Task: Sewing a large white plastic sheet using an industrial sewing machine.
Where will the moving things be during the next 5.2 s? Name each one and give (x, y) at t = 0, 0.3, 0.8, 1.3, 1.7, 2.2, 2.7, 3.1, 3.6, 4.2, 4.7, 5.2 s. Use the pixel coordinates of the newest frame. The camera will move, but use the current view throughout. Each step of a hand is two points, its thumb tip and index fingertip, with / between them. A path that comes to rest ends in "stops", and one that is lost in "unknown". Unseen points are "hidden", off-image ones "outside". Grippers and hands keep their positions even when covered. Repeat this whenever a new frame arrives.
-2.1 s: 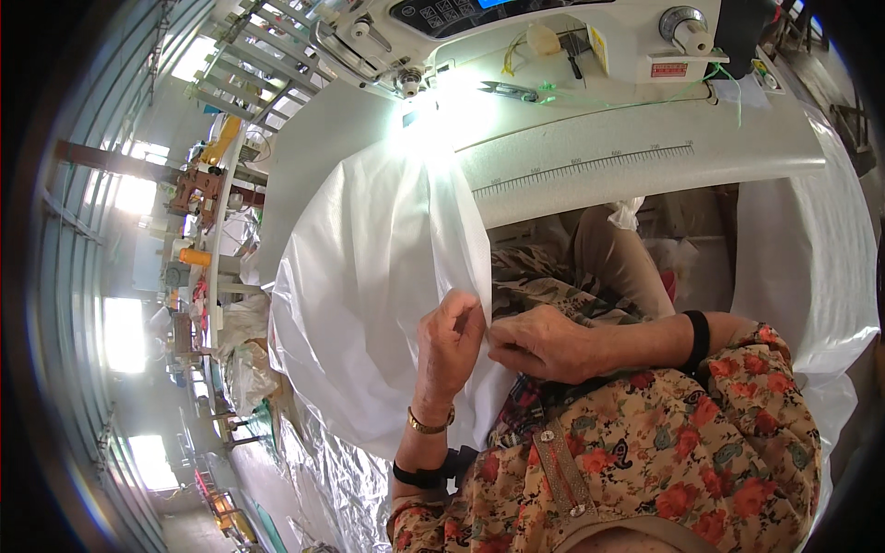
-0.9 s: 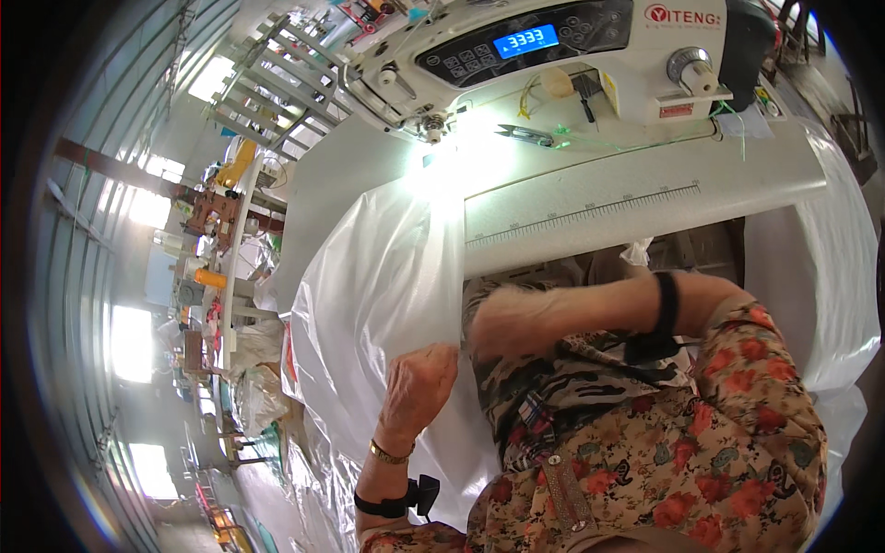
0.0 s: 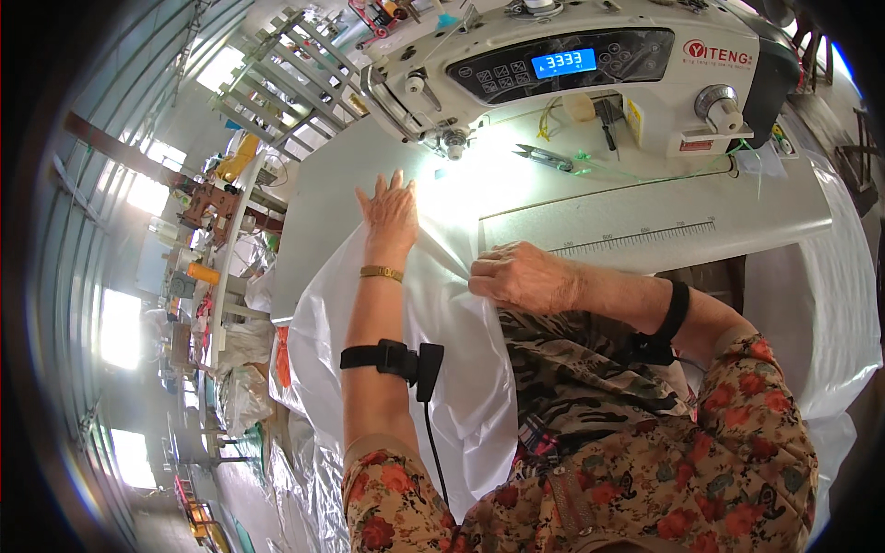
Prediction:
large white plastic sheet: (408, 346) (407, 330) (403, 341) (395, 336) (400, 338) (398, 333) (400, 328) (398, 331) (394, 335) (396, 334) (390, 335) (410, 356)
left hand: (405, 199)/(408, 190) (491, 202)/(462, 212) (472, 209)/(463, 215) (467, 200)/(464, 193) (464, 200)/(464, 194) (464, 198)/(465, 193) (479, 206)/(472, 191) (473, 198)/(471, 186) (474, 209)/(470, 204) (474, 205)/(470, 188) (468, 206)/(465, 205) (517, 397)/(496, 395)
right hand: (487, 300)/(482, 287) (490, 298)/(479, 283) (487, 304)/(479, 293) (484, 182)/(480, 169) (484, 185)/(479, 179) (474, 176)/(480, 173) (476, 179)/(490, 176) (485, 182)/(485, 178) (484, 206)/(490, 199) (497, 191)/(503, 192) (502, 275)/(497, 247) (523, 381)/(530, 380)

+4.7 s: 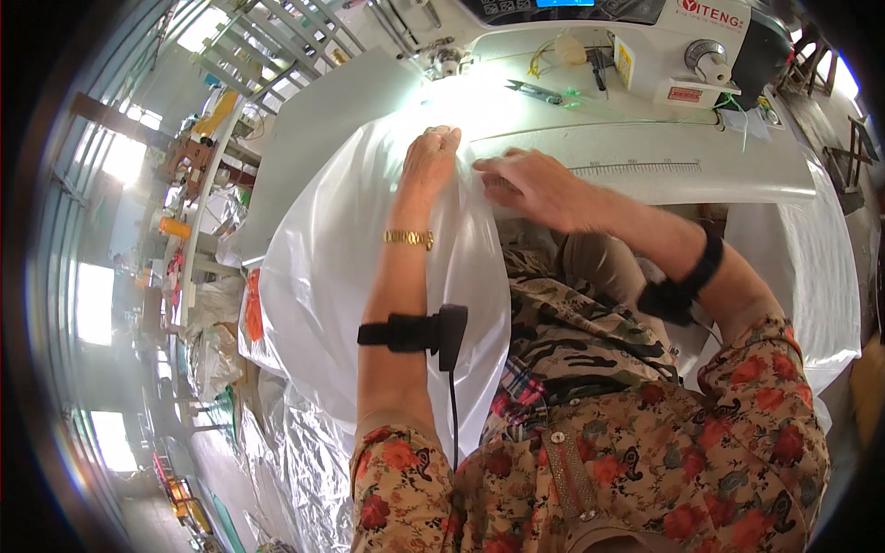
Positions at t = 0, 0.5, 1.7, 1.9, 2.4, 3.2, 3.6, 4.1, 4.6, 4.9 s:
large white plastic sheet: (366, 263) (387, 284) (396, 289) (397, 292) (400, 284) (398, 287) (402, 282) (392, 282) (377, 291) (383, 289)
left hand: (457, 131)/(452, 134) (499, 329)/(477, 326) (444, 346)/(442, 335) (457, 339)/(453, 335) (430, 314)/(430, 324) (470, 317)/(469, 319) (465, 319)/(469, 328) (409, 315)/(409, 324) (484, 325)/(481, 326) (483, 331)/(491, 328)
right hand: (490, 194)/(484, 169) (505, 313)/(511, 315) (475, 391)/(471, 373) (482, 407)/(473, 382) (511, 363)/(513, 347) (483, 369)/(488, 361) (494, 415)/(495, 406) (553, 270)/(578, 263) (504, 339)/(514, 330) (502, 359)/(503, 346)

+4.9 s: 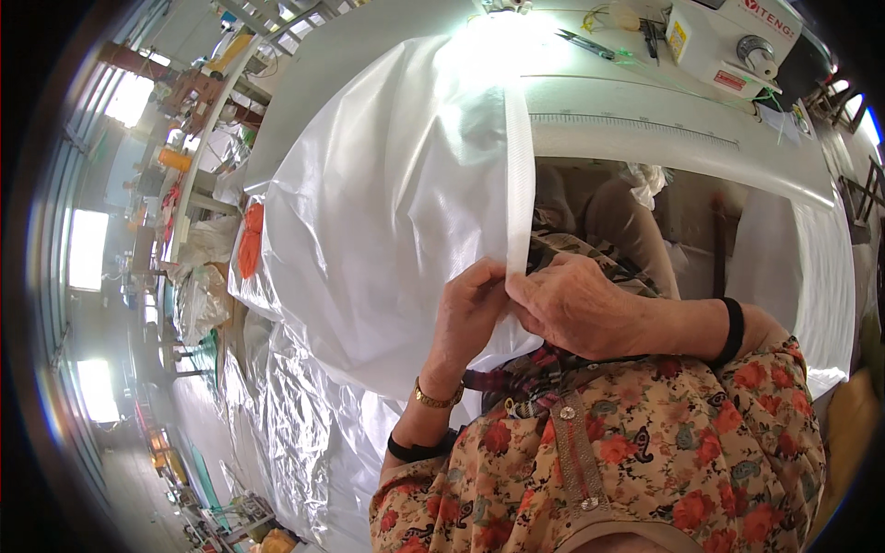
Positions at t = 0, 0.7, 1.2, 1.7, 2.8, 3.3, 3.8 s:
large white plastic sheet: (401, 221) (372, 164) (382, 207) (370, 238) (368, 217) (387, 204) (388, 204)
left hand: (506, 280)/(515, 278) (380, 207)/(381, 215) (460, 283)/(456, 290) (469, 295)/(464, 265) (439, 262)/(435, 249) (491, 267)/(498, 255) (482, 272)/(490, 259)
right hand: (525, 312)/(529, 298) (369, 227)/(349, 218) (500, 262)/(493, 252) (486, 174)/(488, 162) (488, 125)/(490, 118) (502, 93)/(505, 78) (504, 89)/(511, 69)

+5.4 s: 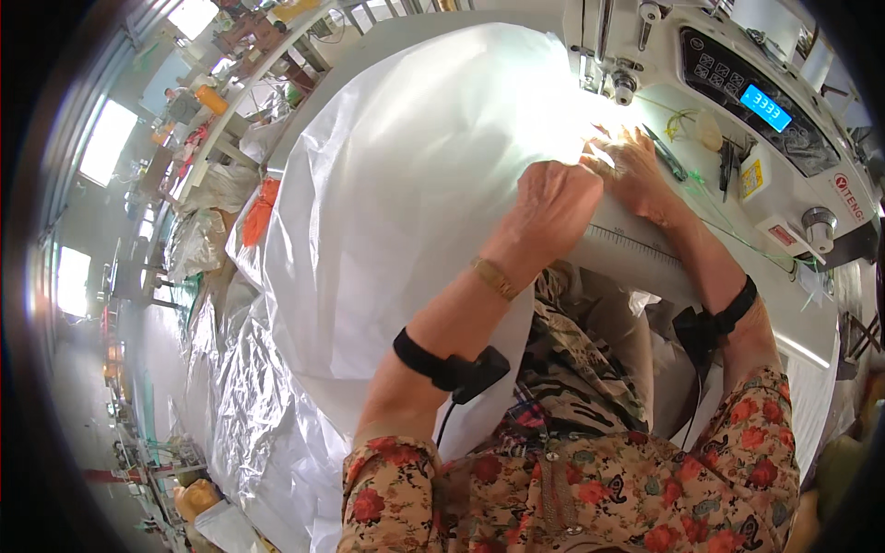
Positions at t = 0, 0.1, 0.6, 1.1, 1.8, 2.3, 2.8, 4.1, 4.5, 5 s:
large white plastic sheet: (401, 221) (401, 220) (409, 220) (419, 257) (643, 330) (801, 414) (809, 401) stops
left hand: (575, 201)/(581, 199) (584, 177)/(587, 178) (554, 212)/(538, 163) (450, 381)/(452, 373) (471, 400)/(484, 396) (420, 408)/(423, 403) (415, 312)/(408, 304) (682, 359)/(683, 341) (509, 339)/(508, 326) (431, 384)/(430, 376)
right hand: (585, 163)/(588, 143) (589, 161)/(588, 141) (586, 158)/(589, 141) (572, 233)/(592, 193) (551, 448)/(538, 424) (554, 443)/(532, 426) (589, 371)/(581, 359) (603, 346)/(601, 336) (694, 450)/(652, 437) outside

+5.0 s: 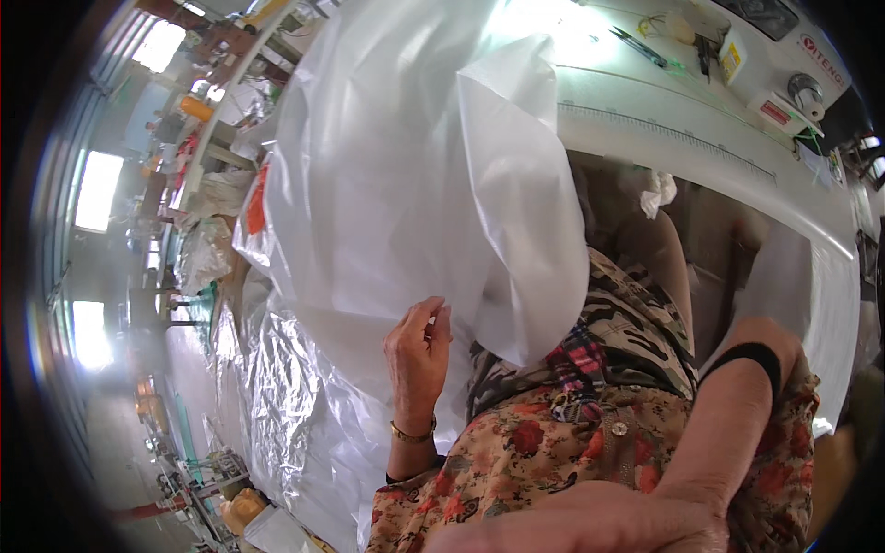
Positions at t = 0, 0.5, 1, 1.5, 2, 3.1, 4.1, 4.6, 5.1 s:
large white plastic sheet: (415, 200) (415, 200) (393, 224) (418, 238) (467, 249) (459, 208) (487, 219) (481, 240) (533, 261)
left hand: (442, 313)/(440, 305) (478, 312)/(457, 290) (468, 308)/(459, 306) (325, 389)/(338, 365) (292, 398)/(335, 355) (320, 319)/(331, 332) (336, 312)/(341, 328) (329, 301)/(329, 308) (398, 317)/(402, 313)
right hand: outside (516, 450)/(453, 378) (563, 255)/(544, 248) (680, 276)/(693, 246) (471, 273)/(440, 243) (494, 312)/(483, 304) (506, 338)/(482, 324) (457, 440)/(470, 430) (447, 399)/(437, 370)

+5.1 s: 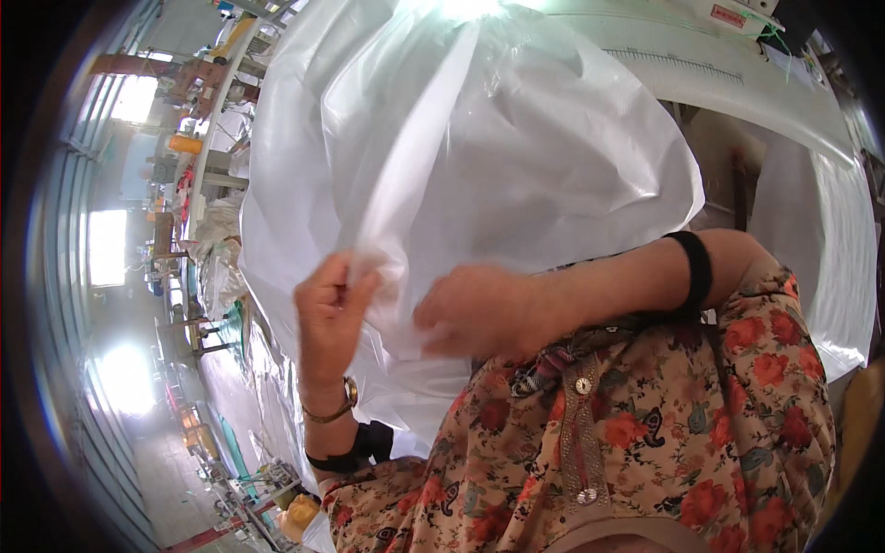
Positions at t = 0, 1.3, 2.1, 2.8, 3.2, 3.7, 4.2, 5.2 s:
large white plastic sheet: (442, 180) (439, 193) (442, 213) (445, 210) (437, 210) (449, 209) (451, 203) (418, 219)
left hand: (373, 268)/(378, 266) (474, 316)/(465, 320) (509, 301)/(512, 269) (498, 301)/(498, 277) (496, 298)/(494, 272) (493, 306)/(493, 277) (481, 301)/(479, 276) (425, 308)/(425, 324)
right hand: (436, 346)/(427, 320) (527, 327)/(535, 318) (514, 321)/(507, 293) (521, 313)/(515, 299) (523, 323)/(515, 311) (527, 308)/(524, 303) (520, 333)/(523, 324) (458, 294)/(471, 280)

